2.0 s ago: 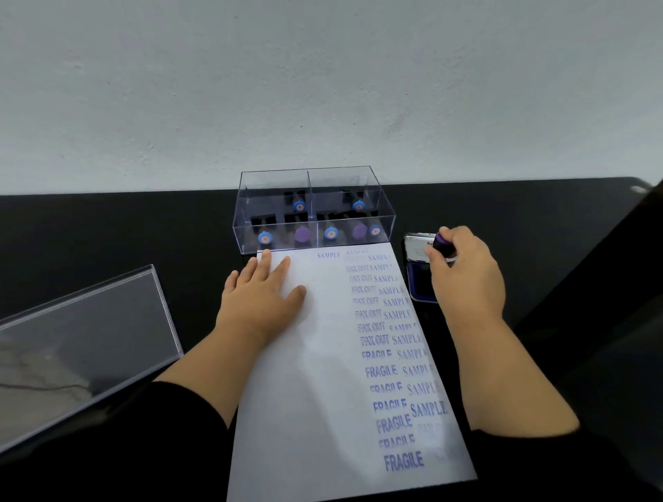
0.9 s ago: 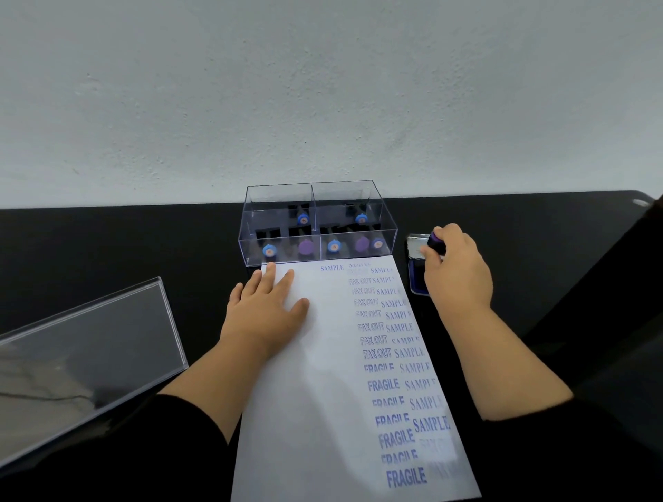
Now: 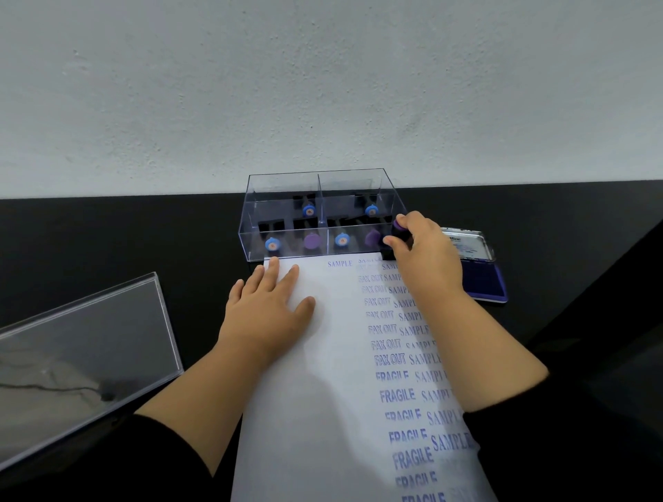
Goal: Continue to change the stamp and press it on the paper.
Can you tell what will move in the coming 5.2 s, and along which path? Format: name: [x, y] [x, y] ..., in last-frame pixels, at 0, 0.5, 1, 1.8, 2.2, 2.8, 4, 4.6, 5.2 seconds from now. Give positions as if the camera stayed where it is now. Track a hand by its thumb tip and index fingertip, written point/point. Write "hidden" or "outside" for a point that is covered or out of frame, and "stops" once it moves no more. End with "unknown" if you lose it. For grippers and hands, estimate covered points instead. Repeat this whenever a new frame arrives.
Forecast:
purple-topped black rubber stamp: [401, 233] [399, 233] [432, 225] [442, 226] [442, 226] [459, 248] [378, 229] [344, 244] [340, 249]
right hand: [390, 232]/[397, 221] [388, 234]/[395, 222] [421, 224]/[430, 216] [430, 226]/[440, 215] [430, 225]/[441, 215] [451, 247]/[456, 238] [365, 231]/[372, 219] [331, 248]/[337, 231] [328, 253]/[334, 238]

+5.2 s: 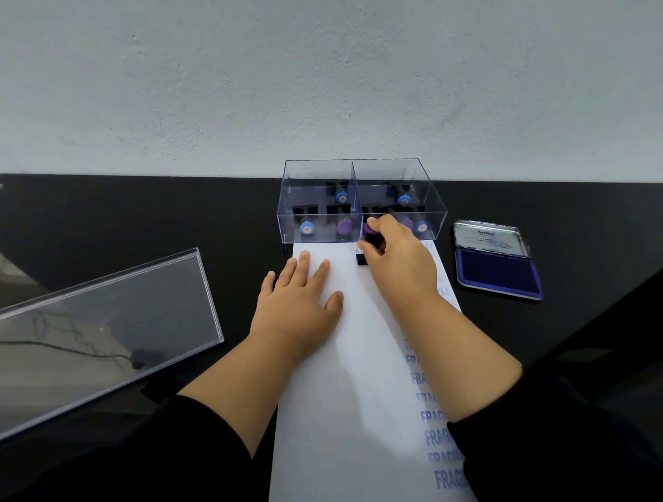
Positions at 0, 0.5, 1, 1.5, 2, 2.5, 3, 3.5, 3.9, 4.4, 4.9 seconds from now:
purple-topped black rubber stamp: [374, 236] [411, 230] [407, 229] [398, 227] [456, 223] [495, 248] [500, 255] [467, 235] [395, 238] [378, 248] [378, 248]
right hand: [363, 239]/[368, 225] [399, 228]/[408, 215] [393, 229]/[403, 215] [385, 229]/[393, 214] [444, 223]/[452, 209] [486, 247]/[492, 239] [490, 252]/[495, 246] [453, 231]/[462, 222] [383, 239]/[389, 227] [366, 249]/[373, 236] [366, 251]/[372, 236]

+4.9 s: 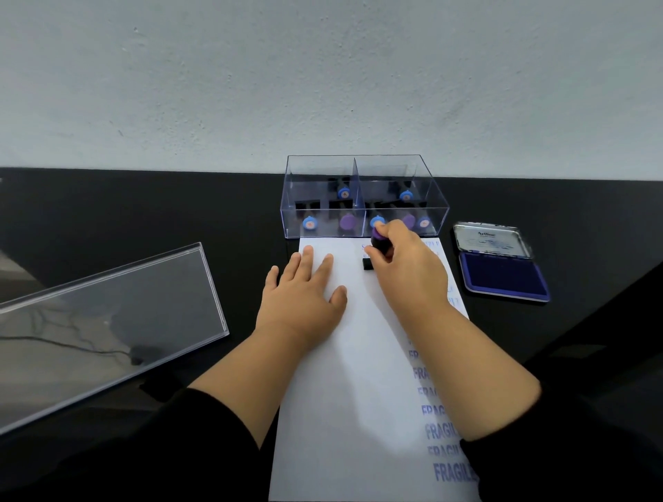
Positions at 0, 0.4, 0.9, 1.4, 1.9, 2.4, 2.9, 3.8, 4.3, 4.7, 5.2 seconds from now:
purple-topped black rubber stamp: [381, 243] [417, 228] [434, 227] [433, 225] [432, 227] [460, 234] [508, 254] [501, 246] [409, 234] [387, 249] [385, 253]
right hand: [370, 245]/[375, 231] [403, 230]/[412, 215] [422, 224]/[432, 212] [420, 223]/[430, 212] [420, 227]/[430, 213] [445, 234]/[458, 221] [494, 253]/[504, 241] [492, 241]/[500, 233] [397, 234]/[405, 220] [375, 250]/[382, 235] [374, 253]/[379, 236]

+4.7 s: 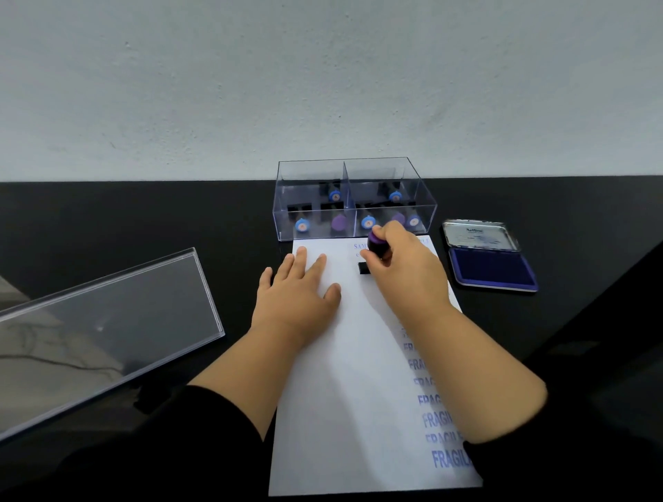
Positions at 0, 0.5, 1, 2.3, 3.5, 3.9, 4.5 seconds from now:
purple-topped black rubber stamp: [378, 246] [377, 250] [403, 234] [436, 228] [497, 248] [498, 257] [469, 238]
left hand: [333, 278]/[321, 247] [333, 278]/[321, 247] [332, 278]/[321, 247] [332, 277]/[322, 247] [331, 280]/[321, 249] [332, 294]/[322, 259] [332, 295]/[323, 261]
right hand: [366, 247]/[372, 233] [366, 250]/[370, 234] [388, 235]/[396, 224] [419, 227]/[431, 221] [487, 246]/[495, 238] [489, 254]/[494, 249] [457, 234]/[466, 225]

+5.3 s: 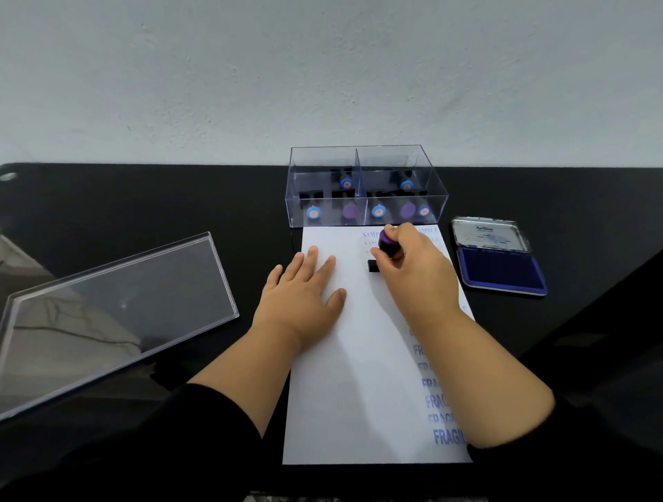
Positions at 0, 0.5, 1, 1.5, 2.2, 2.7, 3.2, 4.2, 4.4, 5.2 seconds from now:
purple-topped black rubber stamp: [388, 246] [386, 249] [386, 250] [386, 249] [432, 228] [429, 228] [410, 211] [327, 156] [322, 160] [327, 179]
left hand: [340, 282]/[332, 247] [340, 282]/[332, 247] [339, 281]/[331, 247] [340, 281]/[332, 246] [339, 282]/[333, 247] [333, 277]/[329, 245] [313, 258]/[309, 231] [302, 178]/[296, 158] [301, 179]/[296, 159] [309, 180]/[297, 161]
right hand: [377, 247]/[384, 234] [376, 249]/[380, 241] [378, 249]/[380, 246] [380, 247]/[381, 242] [417, 227]/[426, 218] [414, 227]/[434, 205] [385, 212]/[403, 192] [318, 164]/[317, 151] [314, 171]/[312, 156] [327, 165]/[323, 160]

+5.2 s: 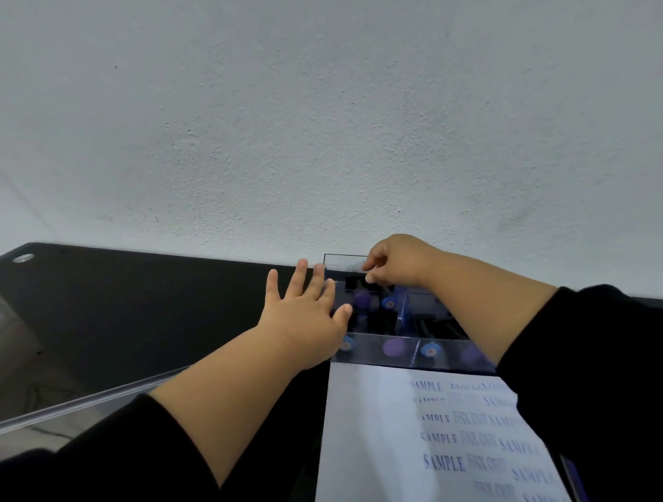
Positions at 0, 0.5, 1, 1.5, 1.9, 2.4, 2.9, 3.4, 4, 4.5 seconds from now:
blue-topped black rubber stamp: [464, 307] [464, 307] [457, 305] [467, 266] [555, 313] outside outside outside [638, 472] [495, 450]
left hand: [345, 301]/[331, 272] [427, 303]/[407, 271] [424, 307]/[409, 272] [418, 303]/[405, 273] [413, 358]/[391, 302] [411, 488]/[386, 413] [412, 493]/[388, 417] outside/[387, 438] outside/[388, 438] outside/[381, 422]
right hand: [367, 280]/[361, 271] [461, 290]/[455, 277] [451, 294]/[443, 300] [464, 270]/[452, 266] [535, 319]/[541, 296] [653, 445]/[629, 387] [660, 468]/outside outside [626, 466]/[621, 432] [482, 449]/[478, 406]

